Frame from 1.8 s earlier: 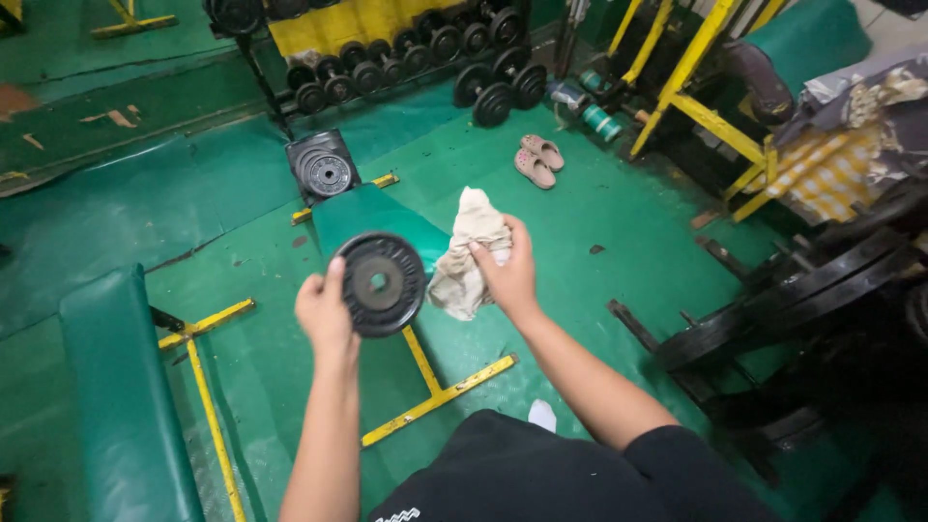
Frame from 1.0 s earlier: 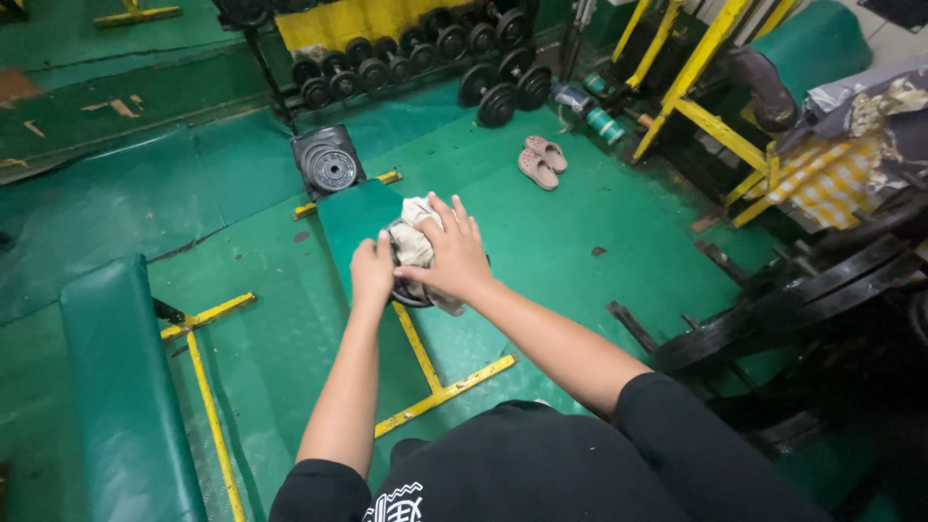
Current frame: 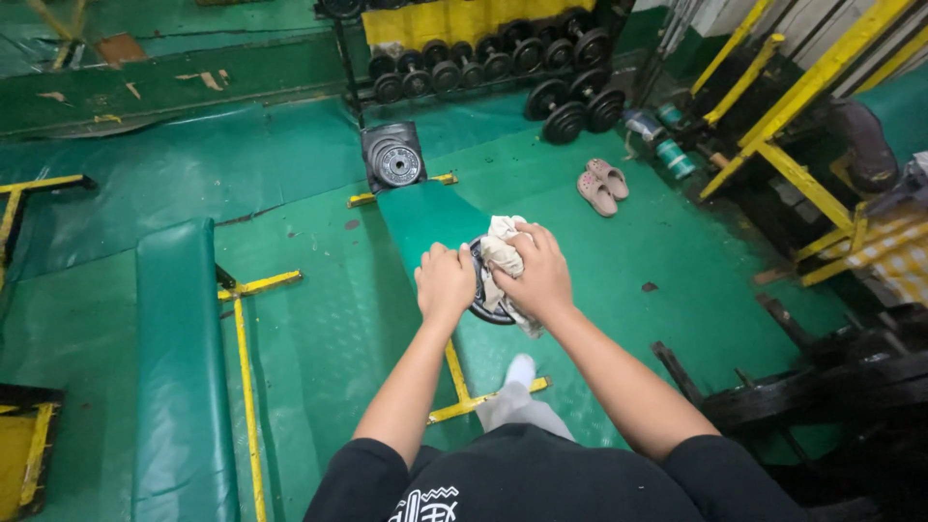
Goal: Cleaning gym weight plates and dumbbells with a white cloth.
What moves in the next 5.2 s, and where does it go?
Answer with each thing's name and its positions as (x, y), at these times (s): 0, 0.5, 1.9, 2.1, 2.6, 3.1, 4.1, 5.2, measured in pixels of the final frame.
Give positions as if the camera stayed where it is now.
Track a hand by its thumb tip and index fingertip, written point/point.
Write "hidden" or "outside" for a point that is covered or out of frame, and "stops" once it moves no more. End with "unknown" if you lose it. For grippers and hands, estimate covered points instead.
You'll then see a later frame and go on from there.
white cloth: (502, 258) (500, 259) (520, 288) (512, 273) (543, 293) (505, 291) (538, 279) (490, 268)
right hand: (493, 267)/(507, 243) (492, 272)/(503, 246) (531, 315)/(515, 284) (511, 273)/(510, 246) (547, 303)/(542, 270) (510, 333)/(501, 296) (541, 289)/(545, 255) (491, 296)/(488, 269)

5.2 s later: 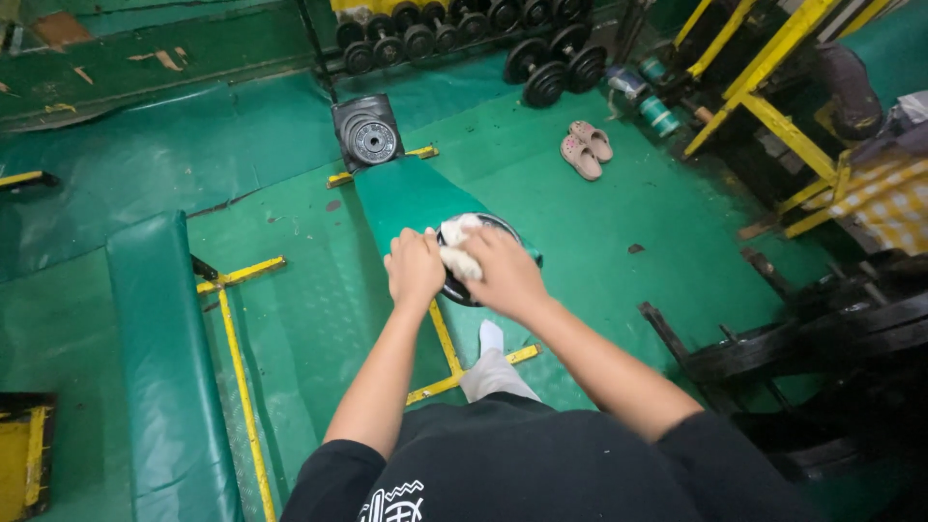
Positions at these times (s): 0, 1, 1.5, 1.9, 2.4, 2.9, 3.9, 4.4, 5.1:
white cloth: (461, 246) (470, 260) (497, 224) (461, 241) (527, 239) (492, 261) (487, 270) (490, 269) (521, 270)
left hand: (432, 231)/(426, 244) (432, 230)/(427, 244) (432, 229)/(426, 243) (431, 229)/(424, 240) (433, 229)/(430, 244) (435, 230)/(433, 246) (473, 304)/(469, 245) (460, 309)/(470, 250) (472, 316)/(481, 262)
right hand: (464, 276)/(459, 249) (487, 296)/(467, 265) (494, 241)/(492, 212) (465, 271)/(461, 243) (524, 232)/(530, 208) (484, 310)/(487, 262) (484, 315)/(486, 266) (488, 321)/(488, 268) (509, 317)/(519, 256)

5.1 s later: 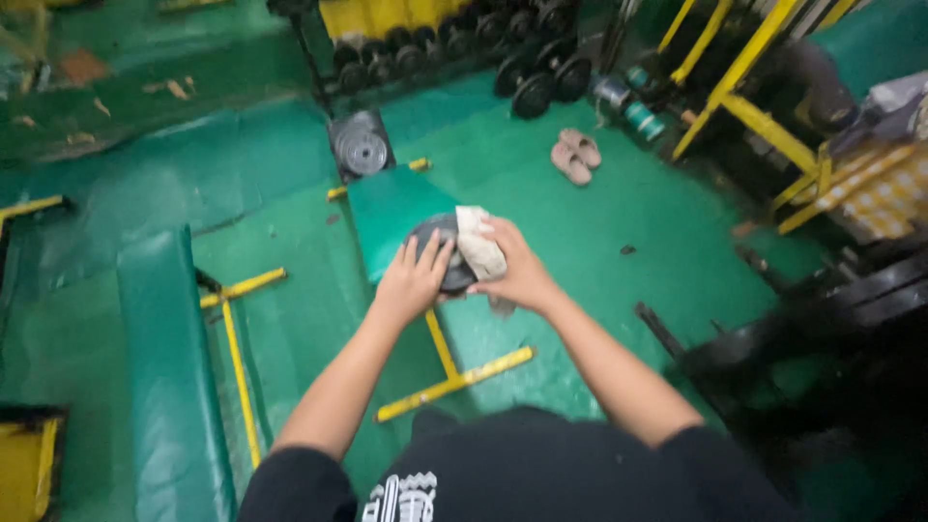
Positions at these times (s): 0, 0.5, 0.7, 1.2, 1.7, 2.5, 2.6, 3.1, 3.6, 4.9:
small black weight plate: (445, 252) (472, 253) (493, 247) (461, 243) (441, 256) (441, 252) (457, 243) (442, 256) (444, 244) (358, 327)
white cloth: (480, 246) (525, 265) (534, 259) (500, 237) (459, 229) (437, 232) (437, 250) (434, 232) (455, 225) (417, 242)
left hand: (443, 298)/(447, 244) (478, 297)/(474, 243) (505, 281)/(484, 237) (461, 214)/(439, 226) (443, 206)/(424, 221) (429, 206)/(426, 216) (429, 206)/(425, 214) (429, 210)/(425, 215) (426, 208)/(422, 213) (324, 309)/(317, 292)
right hand: (472, 292)/(477, 233) (527, 263)/(520, 233) (539, 256)/(529, 229) (481, 254)/(506, 209) (446, 270)/(454, 219) (443, 259)/(438, 228) (447, 280)/(433, 250) (445, 255)/(434, 228) (462, 247)/(459, 220) (417, 285)/(419, 220)

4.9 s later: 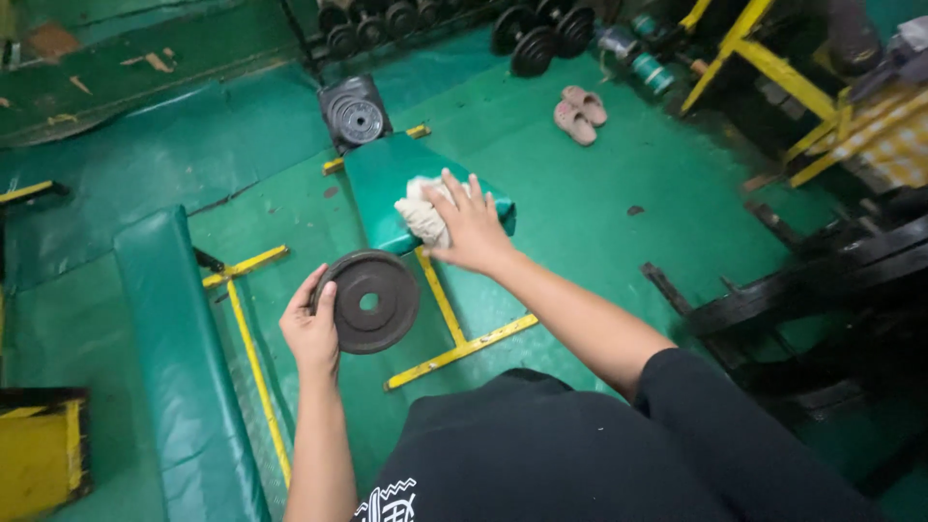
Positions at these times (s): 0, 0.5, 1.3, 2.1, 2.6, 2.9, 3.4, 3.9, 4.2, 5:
small black weight plate: (368, 302) (427, 285) (916, 323) outside outside outside outside outside outside hidden
left hand: (332, 285)/(323, 267) (391, 262)/(387, 241) (910, 273)/(904, 262) outside outside outside outside outside (811, 204)/(804, 192) (482, 216)/(465, 184)
right hand: (427, 256)/(426, 188) (481, 260)/(479, 230) outside outside outside outside outside outside (922, 301)/outside (520, 233)/(508, 193)

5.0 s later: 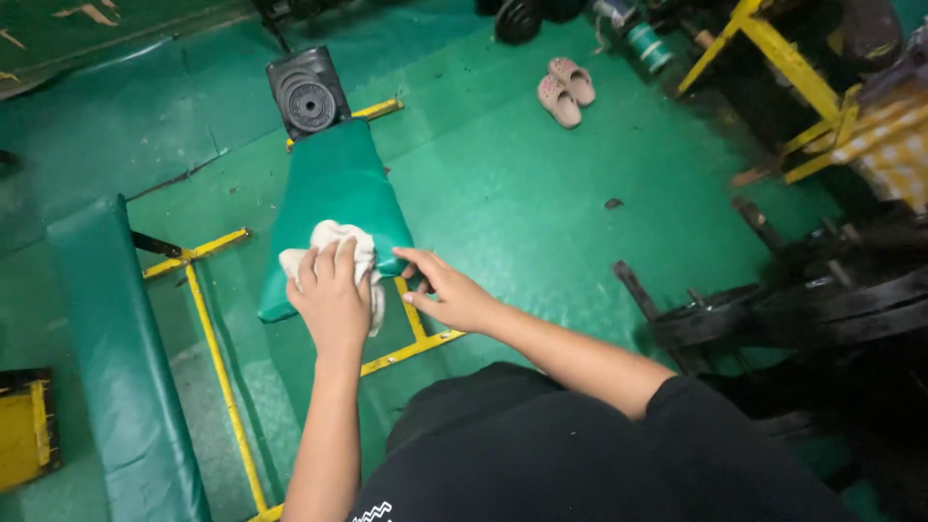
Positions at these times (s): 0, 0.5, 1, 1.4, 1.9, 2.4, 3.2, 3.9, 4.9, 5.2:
white cloth: (336, 258) (442, 175) (579, 36) outside outside outside outside outside outside outside
left hand: (371, 274)/(346, 240) (446, 167)/(434, 139) (545, 41)/(549, 34) outside outside outside outside outside outside outside
right hand: (408, 300)/(396, 253) (454, 219)/(437, 176) (589, 52)/(579, 48) (567, 8)/outside outside outside outside outside outside outside

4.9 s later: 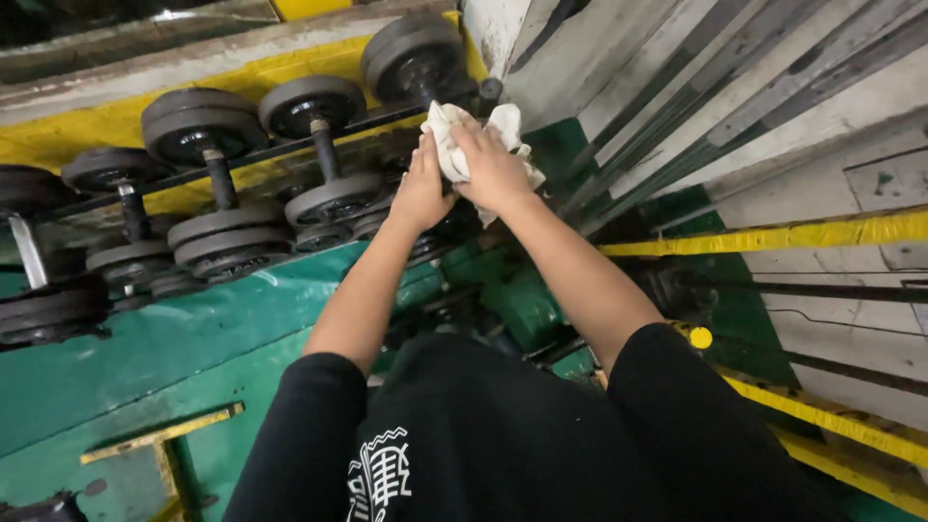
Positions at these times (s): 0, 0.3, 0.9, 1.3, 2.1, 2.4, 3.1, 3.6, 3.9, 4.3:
white cloth: (471, 152) (471, 147) (467, 151) (466, 150) (490, 149) (500, 136) (471, 147) (457, 147) (466, 149) (474, 147)
left hand: (455, 197)/(424, 131) (443, 206)/(420, 138) (436, 222)/(423, 150) (434, 226)/(423, 150) (427, 217)/(426, 143) (424, 215)/(423, 142) (422, 211)/(417, 147) (430, 201)/(423, 138) (436, 196)/(425, 148) (435, 195)/(428, 150)
right hand: (459, 188)/(452, 133) (465, 186)/(440, 125) (479, 187)/(450, 134) (474, 195)/(450, 134) (497, 161)/(491, 133) (503, 145)/(513, 112) (477, 160)/(469, 122) (432, 159)/(452, 132) (444, 135)/(471, 124) (450, 134)/(485, 118)

